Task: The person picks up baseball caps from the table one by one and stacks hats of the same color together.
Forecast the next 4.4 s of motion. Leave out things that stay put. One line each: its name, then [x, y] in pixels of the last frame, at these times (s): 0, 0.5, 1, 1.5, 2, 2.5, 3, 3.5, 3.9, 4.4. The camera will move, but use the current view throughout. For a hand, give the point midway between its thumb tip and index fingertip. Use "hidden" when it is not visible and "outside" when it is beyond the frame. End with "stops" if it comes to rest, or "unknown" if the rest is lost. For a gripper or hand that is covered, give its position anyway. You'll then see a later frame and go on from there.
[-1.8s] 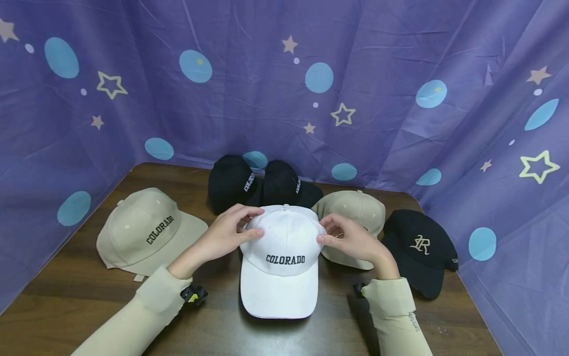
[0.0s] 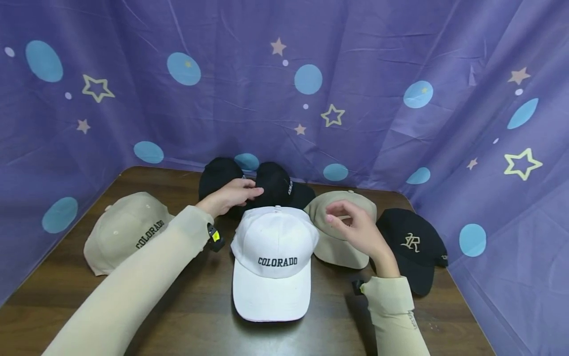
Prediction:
black Colorado cap: [279, 187] [270, 179] [251, 143] [260, 212] [266, 276] [286, 275] [323, 278] [367, 303] [368, 302] [373, 296]
left hand: [254, 190] [254, 165] [239, 125] [242, 177] [255, 230] [256, 224] [285, 227] [334, 261] [338, 260] [347, 268]
right hand: [320, 214] [320, 215] [324, 211] [319, 199] [307, 219] [317, 227] [349, 231] [385, 272] [388, 274] [389, 262]

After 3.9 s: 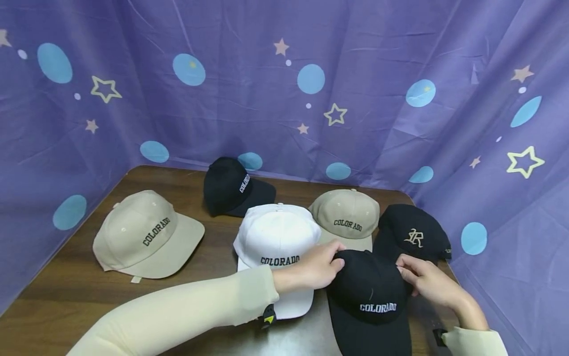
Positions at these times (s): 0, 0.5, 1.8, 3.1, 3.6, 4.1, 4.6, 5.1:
black Colorado cap: [369, 298] [374, 293] [365, 273] stops
black cap with gold R: [413, 233] [413, 233] [413, 233] [416, 225] [422, 219] [430, 209] [438, 202] [407, 261]
left hand: [340, 257] [349, 265] [348, 246] [347, 242] unknown
right hand: [390, 272] [390, 260] [388, 241] [434, 209] unknown

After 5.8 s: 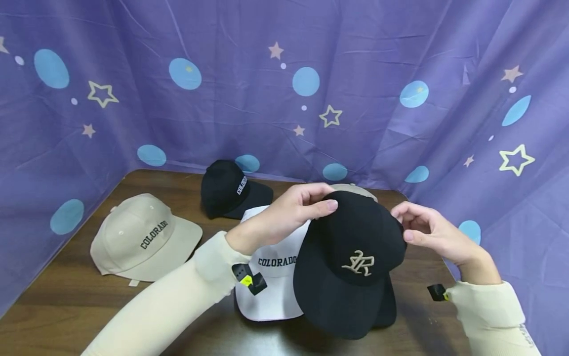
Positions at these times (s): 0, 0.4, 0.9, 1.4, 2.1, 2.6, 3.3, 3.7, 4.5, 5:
black cap with gold R: [349, 262] [364, 260] [374, 274] [367, 281] stops
left hand: [333, 207] [340, 212] [342, 234] [337, 243] [340, 254] [339, 256] [345, 266] [344, 256] [214, 166] [205, 184]
right hand: [389, 230] [398, 221] [394, 231] [384, 243] [384, 246] [382, 249] [384, 249] [387, 246] [371, 204] [335, 198]

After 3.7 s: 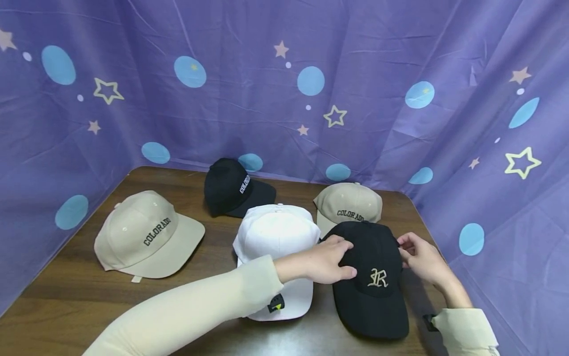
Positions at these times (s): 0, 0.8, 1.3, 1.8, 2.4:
black Colorado cap: [236, 188] [236, 188] [236, 188] [232, 183] [233, 147]
left hand: [347, 256] [217, 164] [208, 183] [211, 168] [205, 130]
right hand: [390, 247] [374, 205] [339, 198] [335, 203] [338, 194]

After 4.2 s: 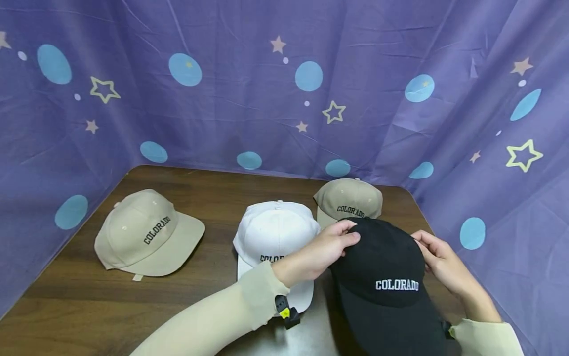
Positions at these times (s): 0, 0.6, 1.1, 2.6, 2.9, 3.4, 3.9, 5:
black Colorado cap: [384, 285] [371, 280] [368, 279] [357, 269] [352, 266] stops
beige Colorado cap: [349, 201] [349, 201] [349, 201] [349, 201] [349, 201] [349, 201] [342, 196] [327, 162]
left hand: [355, 234] [356, 239] [353, 243] [342, 238] [315, 214] [270, 192] [247, 194] [233, 158]
right hand: [402, 247] [397, 254] [393, 249] [390, 235] [390, 216] [378, 190] [374, 194] [377, 129]

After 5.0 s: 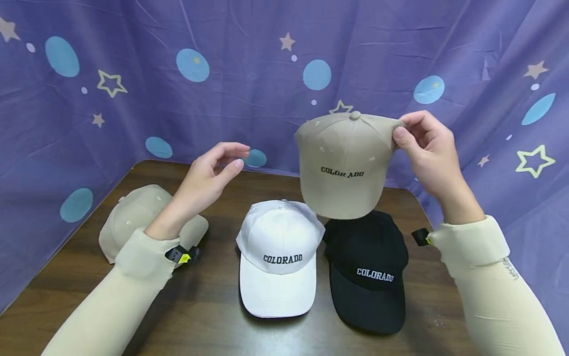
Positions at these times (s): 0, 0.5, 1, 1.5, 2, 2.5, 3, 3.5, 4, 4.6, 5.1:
beige Colorado cap: [345, 163] [294, 223] [253, 243] [198, 265] [182, 265] [183, 261] [178, 248] [184, 250] stops
beige Colorado cap: [135, 216] [135, 216] [135, 216] [135, 216] [135, 216] [135, 216] [135, 216] [135, 216] [135, 216] [133, 218] [126, 185]
left hand: [239, 156] [251, 176] [217, 185] [172, 207] [159, 216] [157, 217] [154, 207] [152, 205] [102, 190] [101, 204] [92, 171]
right hand: [386, 130] [342, 166] [300, 193] [247, 220] [219, 227] [205, 229] [203, 224] [205, 226] [212, 224] [243, 213] [249, 211]

